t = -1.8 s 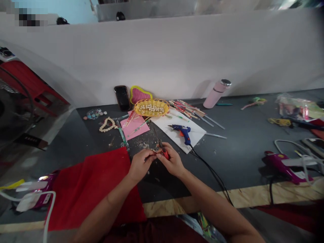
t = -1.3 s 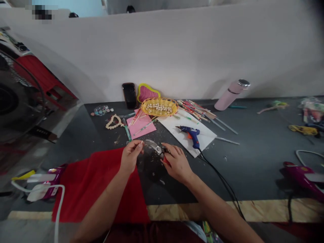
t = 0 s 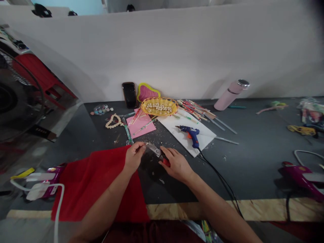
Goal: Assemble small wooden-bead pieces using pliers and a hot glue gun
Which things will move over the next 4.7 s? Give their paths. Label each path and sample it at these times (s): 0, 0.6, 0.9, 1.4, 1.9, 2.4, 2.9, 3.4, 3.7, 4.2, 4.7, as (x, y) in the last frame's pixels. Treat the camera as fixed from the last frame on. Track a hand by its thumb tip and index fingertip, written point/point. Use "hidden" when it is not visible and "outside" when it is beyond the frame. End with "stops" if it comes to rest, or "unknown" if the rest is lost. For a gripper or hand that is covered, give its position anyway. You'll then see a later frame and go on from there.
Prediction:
left hand: (145, 146)/(146, 146) (146, 147)/(147, 148) (146, 148)/(145, 150) (145, 151)/(142, 153) (147, 149)/(146, 150) (147, 151)/(146, 153) (147, 152)/(146, 155) (147, 152)/(145, 155) (147, 153)/(145, 157) (147, 150)/(147, 154) (147, 149)/(145, 150)

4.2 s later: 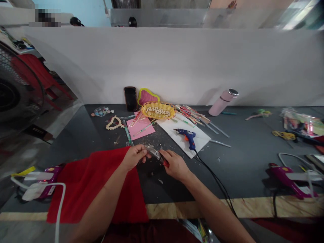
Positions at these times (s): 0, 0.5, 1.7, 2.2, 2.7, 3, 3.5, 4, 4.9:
red-handled cutting pliers: (161, 158) (161, 156) (162, 159) (163, 159) (168, 151) (177, 144) (164, 154) (161, 154) (160, 155)
left hand: (148, 151)/(147, 154) (148, 149)/(146, 150) (147, 152)/(146, 155) (146, 149)/(146, 151) (145, 145)/(145, 147) (146, 146)/(146, 147) (145, 144)/(145, 146) (144, 144)/(144, 146) (145, 146)/(144, 149)
right hand: (165, 162)/(159, 152) (166, 162)/(159, 149) (166, 163)/(159, 152) (164, 165)/(157, 156) (168, 154)/(167, 143) (173, 147)/(176, 143) (164, 158)/(165, 157) (163, 160)/(162, 158) (162, 159)/(161, 158)

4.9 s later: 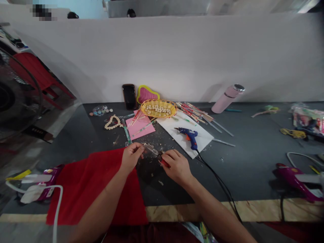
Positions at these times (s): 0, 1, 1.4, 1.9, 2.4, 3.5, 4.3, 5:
red-handled cutting pliers: (159, 156) (160, 159) (161, 159) (161, 158) (161, 159) (161, 160) (172, 149) (230, 157)
left hand: (144, 147)/(144, 150) (144, 149)/(145, 153) (145, 150)/(146, 154) (146, 150)/(147, 152) (146, 151)/(147, 155) (147, 151)/(147, 155) (142, 145)/(144, 145) (139, 144)/(141, 141)
right hand: (162, 160)/(161, 159) (165, 164)/(160, 151) (166, 164)/(160, 152) (165, 163)/(160, 152) (166, 164)/(161, 152) (165, 165)/(161, 154) (172, 154)/(174, 141) (224, 160)/(232, 155)

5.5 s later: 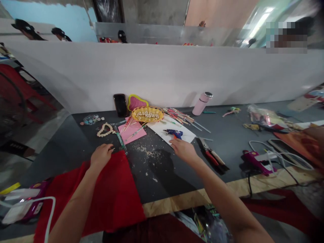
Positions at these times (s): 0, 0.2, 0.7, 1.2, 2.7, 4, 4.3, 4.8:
tiny wooden piece: hidden hidden hidden hidden (149, 154) (136, 150) (138, 149) (147, 148)
left hand: (112, 149)/(113, 146) (113, 149)/(114, 143) (150, 137)/(151, 133) (156, 132)/(156, 133) (148, 156)/(147, 157) (136, 152)/(136, 150) (138, 153)/(138, 149) (146, 150)/(149, 150)
right hand: (172, 143)/(170, 143) (166, 140)/(163, 140) (160, 146)/(158, 147) (160, 149)/(156, 149) (157, 155)/(152, 151) (167, 142)/(164, 144) (179, 137)/(181, 136) (180, 140)/(181, 138)

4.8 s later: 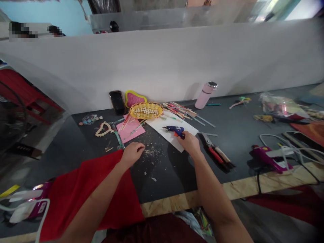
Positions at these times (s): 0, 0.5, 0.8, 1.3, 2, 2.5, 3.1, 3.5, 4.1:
blue hot glue gun: (177, 131) (182, 128) (180, 129) (170, 136) (165, 133) (156, 145) stops
tiny wooden piece: (144, 147) (144, 149) (144, 149) (144, 151) (136, 146) (133, 145) (135, 146) stops
left hand: (144, 150)/(146, 149) (148, 145)/(150, 146) (149, 144)/(151, 145) (145, 153)/(145, 153) (135, 149)/(136, 147) stops
right hand: (180, 137)/(182, 134) (180, 135)/(180, 134) (177, 137)/(176, 131) (170, 142)/(169, 141) (162, 140)/(161, 139) (157, 149)/(153, 152) (156, 151)/(152, 155) stops

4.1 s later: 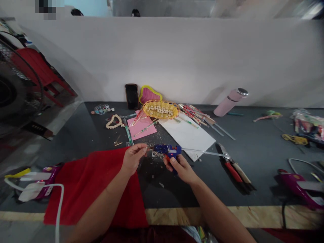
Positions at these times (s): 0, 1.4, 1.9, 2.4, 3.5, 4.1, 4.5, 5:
blue hot glue gun: (171, 151) (180, 144) (193, 138) stops
tiny wooden piece: (148, 146) (146, 148) (147, 148) (147, 148) (147, 148) (150, 151) (153, 153) (153, 153)
tiny wooden bead piece: hidden hidden hidden hidden (153, 146) (158, 150) (156, 152) (155, 153)
left hand: (146, 150)/(146, 146) (146, 149)/(142, 147) (146, 149)/(142, 147) (146, 149)/(142, 149) (146, 149)/(144, 148) (150, 153)/(148, 152) (152, 155)/(150, 154) (152, 155)/(150, 153)
right hand: (172, 157)/(167, 161) (185, 146)/(177, 147) (193, 139)/(193, 140) unknown

